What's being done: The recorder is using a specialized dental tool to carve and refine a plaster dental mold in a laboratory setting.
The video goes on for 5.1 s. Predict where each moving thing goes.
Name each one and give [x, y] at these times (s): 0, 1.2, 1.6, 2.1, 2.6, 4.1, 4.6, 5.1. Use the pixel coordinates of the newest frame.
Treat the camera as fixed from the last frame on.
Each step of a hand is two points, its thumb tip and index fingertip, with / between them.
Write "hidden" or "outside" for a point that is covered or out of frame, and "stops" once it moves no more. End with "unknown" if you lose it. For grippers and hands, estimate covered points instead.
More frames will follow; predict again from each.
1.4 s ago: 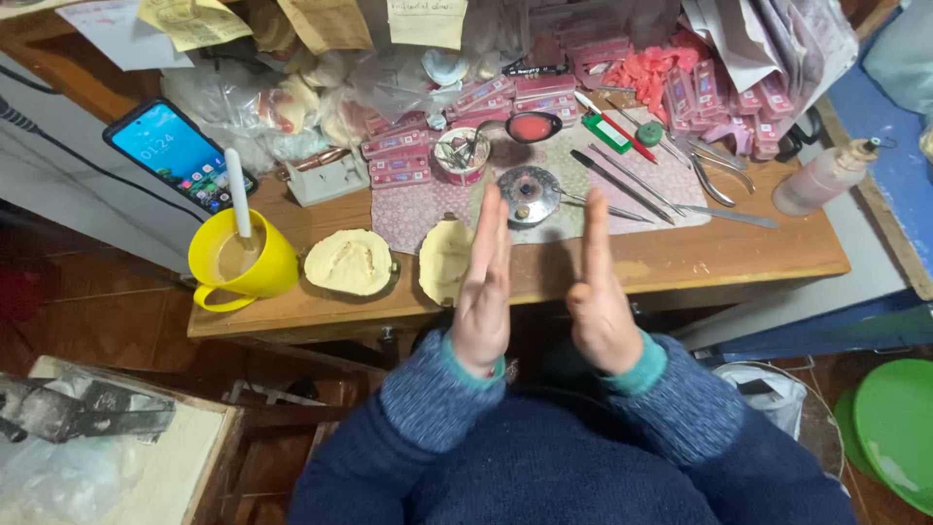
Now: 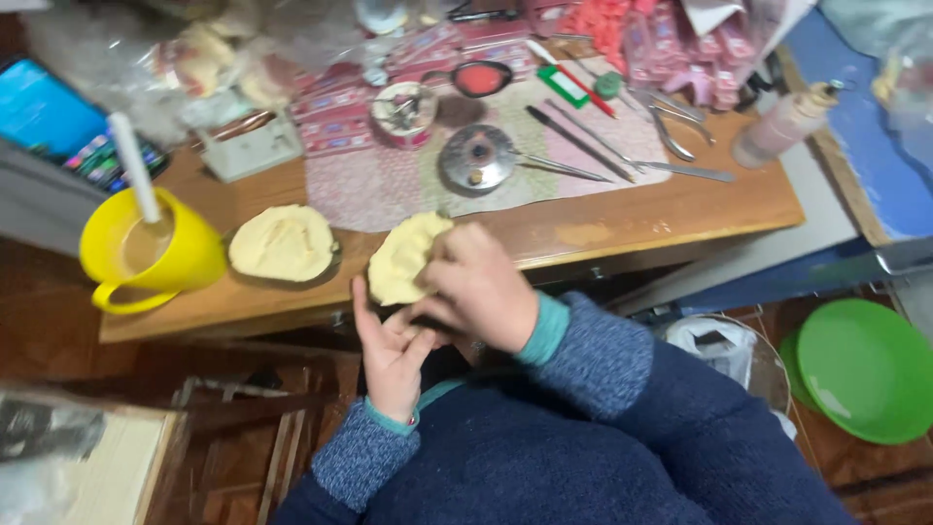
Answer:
round yellow plaster dental mold in metal flask: [410, 260] [418, 236] [423, 209] [428, 216] [435, 196] [428, 192] [425, 189] [420, 185]
double-ended metal dental carver: hidden [638, 79] [621, 87] [666, 75] [627, 151] [558, 169] stops
left hand: [429, 330]/[360, 280] [441, 312]/[372, 210] [450, 278]/[369, 196] [452, 285]/[386, 201] [457, 267]/[407, 175] [451, 263]/[407, 165] [447, 257]/[403, 170] [444, 257]/[402, 165]
right hand: [423, 306]/[423, 278] [651, 114]/[653, 102] [639, 100]/[649, 84] [660, 91]/[657, 61] [589, 158]/[585, 164] [562, 163]/[549, 159] stops

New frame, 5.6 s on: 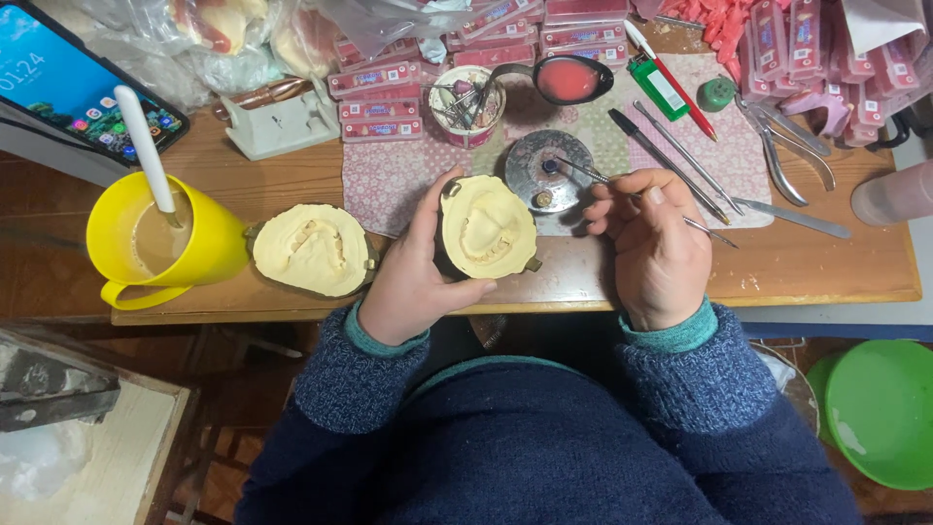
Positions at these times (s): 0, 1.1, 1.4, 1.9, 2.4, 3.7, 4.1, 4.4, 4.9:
round yellow plaster dental mold in metal flask: [487, 227] [545, 245] [827, 402] stops
double-ended metal dental carver: [646, 201] [758, 252] outside outside outside outside outside outside outside
left hand: [491, 286]/[453, 167] [522, 283]/[449, 173] [833, 455]/[884, 372] outside outside outside outside outside outside
right hand: [655, 193]/[629, 185] [784, 255]/[755, 237] outside outside outside outside outside outside outside

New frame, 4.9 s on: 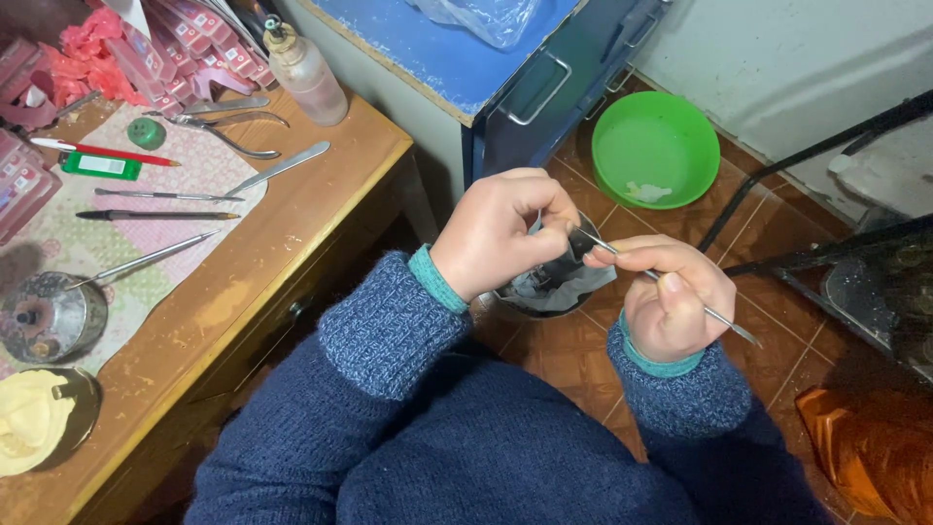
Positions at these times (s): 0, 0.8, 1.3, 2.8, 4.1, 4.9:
round yellow plaster dental mold in metal flask: [38, 420] [38, 420] [38, 420] outside outside outside
double-ended metal dental carver: [659, 277] [668, 283] [676, 300] [225, 380] [190, 236] [209, 235]
left hand: [561, 234]/[563, 229] [568, 229]/[574, 215] [544, 211]/[545, 204] [260, 469]/[178, 442] [173, 394]/[39, 361] [169, 402]/[19, 368]
right hand: [672, 276]/[626, 255] [681, 284]/[643, 257] [684, 297]/[648, 267] [218, 409]/[225, 394] [185, 223]/[179, 234] [210, 222]/[212, 238]

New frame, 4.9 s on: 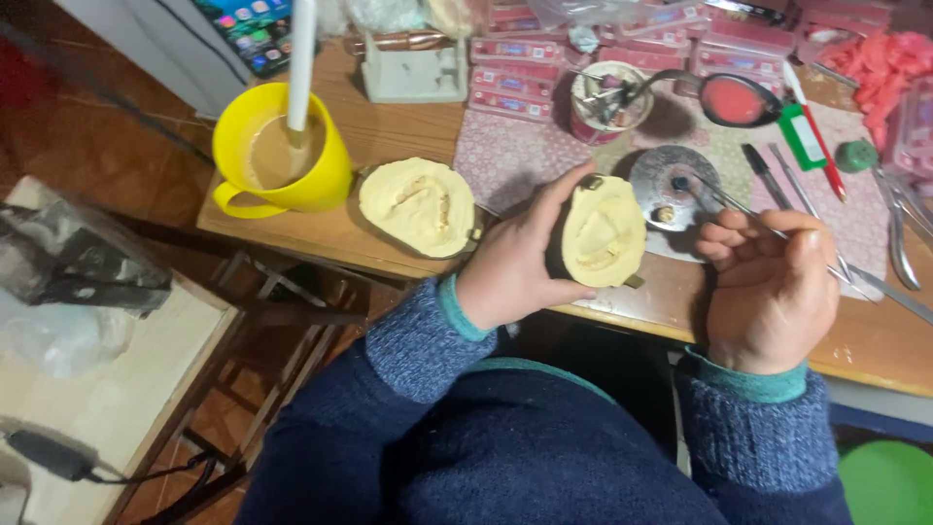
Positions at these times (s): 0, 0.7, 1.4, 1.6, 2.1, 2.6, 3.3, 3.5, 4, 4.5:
round yellow plaster dental mold in metal flask: [601, 232] [639, 217] stops
right hand: [814, 242]/[770, 237] [832, 240]/[778, 220] [835, 243]/[772, 232] [834, 242]/[779, 233] [832, 241]/[786, 236] stops

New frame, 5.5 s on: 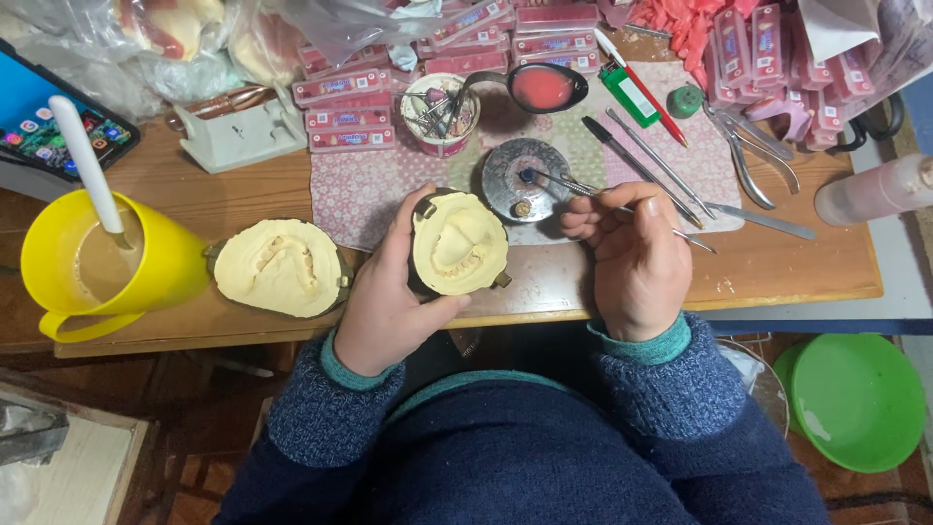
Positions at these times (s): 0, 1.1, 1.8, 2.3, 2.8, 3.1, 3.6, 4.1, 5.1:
double-ended metal dental carver: [625, 210] [626, 206] [628, 206] [628, 206] [627, 206] [627, 206] [628, 207] [626, 209] [564, 318]
right hand: [657, 202]/[614, 197] [656, 199]/[613, 195] [659, 198]/[615, 195] [660, 197]/[615, 195] [659, 198]/[615, 195] [660, 197]/[615, 196] [660, 199]/[616, 195] [660, 200]/[617, 197] [578, 327]/[570, 313]

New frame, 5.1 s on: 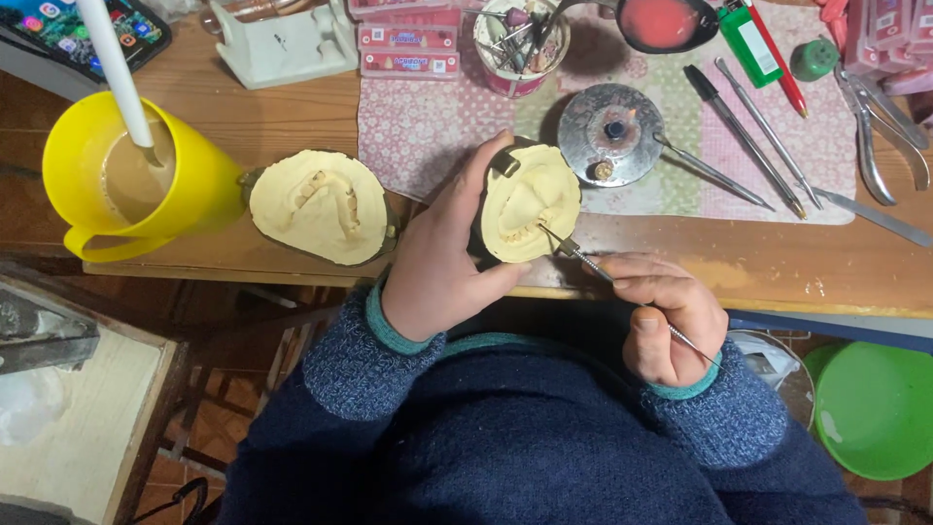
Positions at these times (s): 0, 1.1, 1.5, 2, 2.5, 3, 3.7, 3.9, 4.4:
double-ended metal dental carver: [627, 293] [634, 291] [627, 280] [621, 273] [615, 285] [626, 240] [642, 250] [645, 258] [637, 280]
right hand: [643, 306]/[633, 288] [625, 282]/[625, 277] [594, 262]/[621, 270] [581, 253]/[582, 246] [588, 274]/[566, 253] [584, 223]/[574, 220] [605, 222]/[598, 232] [619, 248]/[593, 233] [623, 278]/[590, 255]

